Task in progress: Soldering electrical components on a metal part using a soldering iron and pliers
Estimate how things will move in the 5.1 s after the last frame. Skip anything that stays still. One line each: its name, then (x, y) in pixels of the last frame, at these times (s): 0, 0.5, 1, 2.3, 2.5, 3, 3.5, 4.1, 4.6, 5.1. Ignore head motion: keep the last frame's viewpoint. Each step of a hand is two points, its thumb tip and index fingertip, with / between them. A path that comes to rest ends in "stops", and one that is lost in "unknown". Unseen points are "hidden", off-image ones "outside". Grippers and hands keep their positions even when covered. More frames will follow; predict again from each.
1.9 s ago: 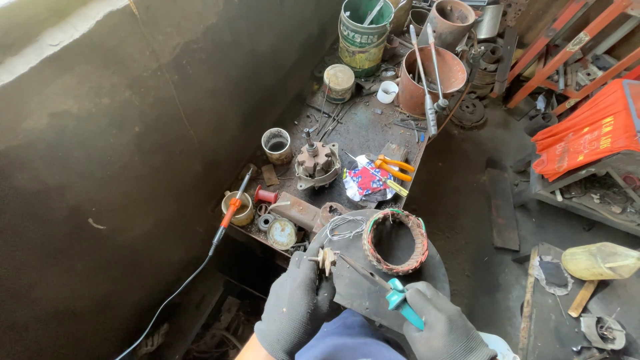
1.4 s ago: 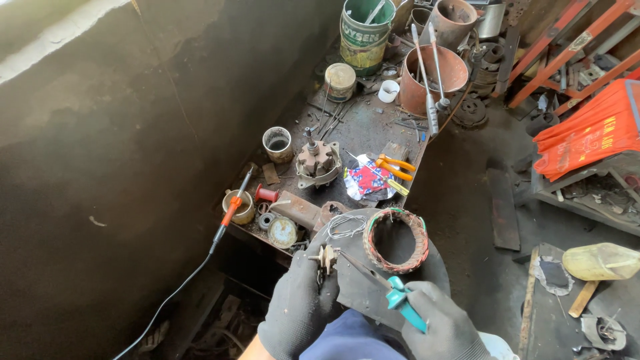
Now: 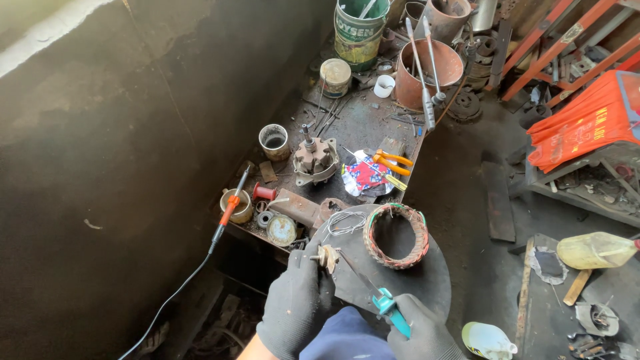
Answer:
curved metal rectifier plate: (327, 259) (322, 266) (318, 264) (333, 277) (331, 272) (323, 266) (322, 266) (322, 263) (333, 289) (339, 288)
teal-handled long-nose pliers: (381, 297) (391, 299) (386, 297) (386, 291) (379, 294) (383, 298) (388, 295) (388, 297) (408, 300) (400, 280)
left hand: (327, 278)/(319, 239) (329, 287)/(319, 238) (324, 281)/(328, 265) (341, 280)/(336, 284) (338, 278)/(334, 259) (330, 280)/(330, 249) (326, 283)/(323, 276) (326, 280)/(326, 259) (340, 306)/(343, 313) (344, 290)/(345, 291)
right hand: (410, 330)/(394, 319) (425, 332)/(416, 322) (409, 329)/(396, 309) (408, 327)/(393, 306) (404, 331)/(384, 307) (408, 330)/(392, 308) (418, 327)/(397, 309) (416, 336)/(392, 311) (413, 319)/(415, 308) (400, 303)/(407, 286)

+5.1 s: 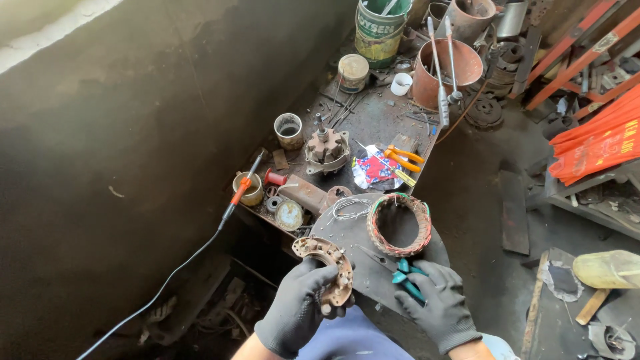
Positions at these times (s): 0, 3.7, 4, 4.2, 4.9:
curved metal rectifier plate: (338, 268) hidden (163, 217) (276, 239) (319, 265)
orange-handled soldering iron: (244, 185) (281, 212) (283, 250) (333, 276) (341, 345)
right hand: (399, 294)/(408, 279) (269, 214)/(262, 223) (277, 262)/(279, 251) (329, 292)/(335, 277) outside/(357, 349)

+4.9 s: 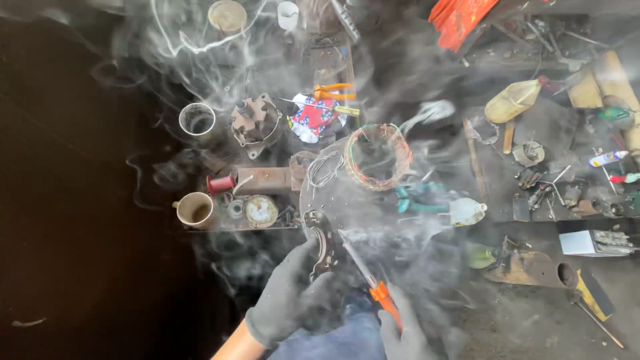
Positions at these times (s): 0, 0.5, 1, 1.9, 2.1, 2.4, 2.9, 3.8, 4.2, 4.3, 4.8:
orange-handled soldering iron: (380, 293) (376, 296) (371, 295) (370, 297) (367, 296) (368, 296) (368, 295) (366, 297) stops
left hand: (334, 273)/(338, 242) (330, 277)/(317, 238) stops
right hand: (388, 314)/(393, 286) (383, 317)/(388, 290) (376, 317)/(384, 289) (378, 317)/(383, 291) (375, 317)/(380, 289) (375, 315)/(380, 290) (375, 313)/(380, 289) (372, 320)/(377, 294) stops

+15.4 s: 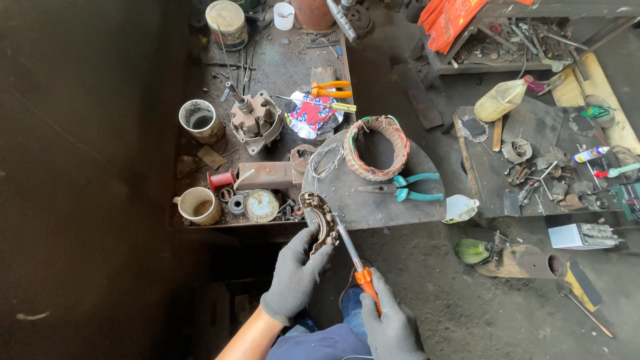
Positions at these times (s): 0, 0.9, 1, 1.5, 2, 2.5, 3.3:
curved metal rectifier plate: (325, 218) (316, 204) (315, 204) (256, 213) (84, 201) (126, 193) (313, 198)
orange-handled soldering iron: (364, 276) (370, 283) (370, 282) (312, 271) (248, 231) (172, 185) (202, 201)
left hand: (329, 247)/(326, 227) (316, 229)/(316, 238) (316, 227)/(314, 236) (268, 245)/(264, 217) (139, 256)/(94, 202) (165, 241)/(127, 199) (335, 225)/(308, 202)
right hand: (367, 297)/(376, 270) (371, 303)/(380, 275) (372, 302)/(380, 274) (315, 282)/(318, 284) (169, 239)/(182, 230) (169, 226)/(189, 196) (435, 202)/(445, 209)

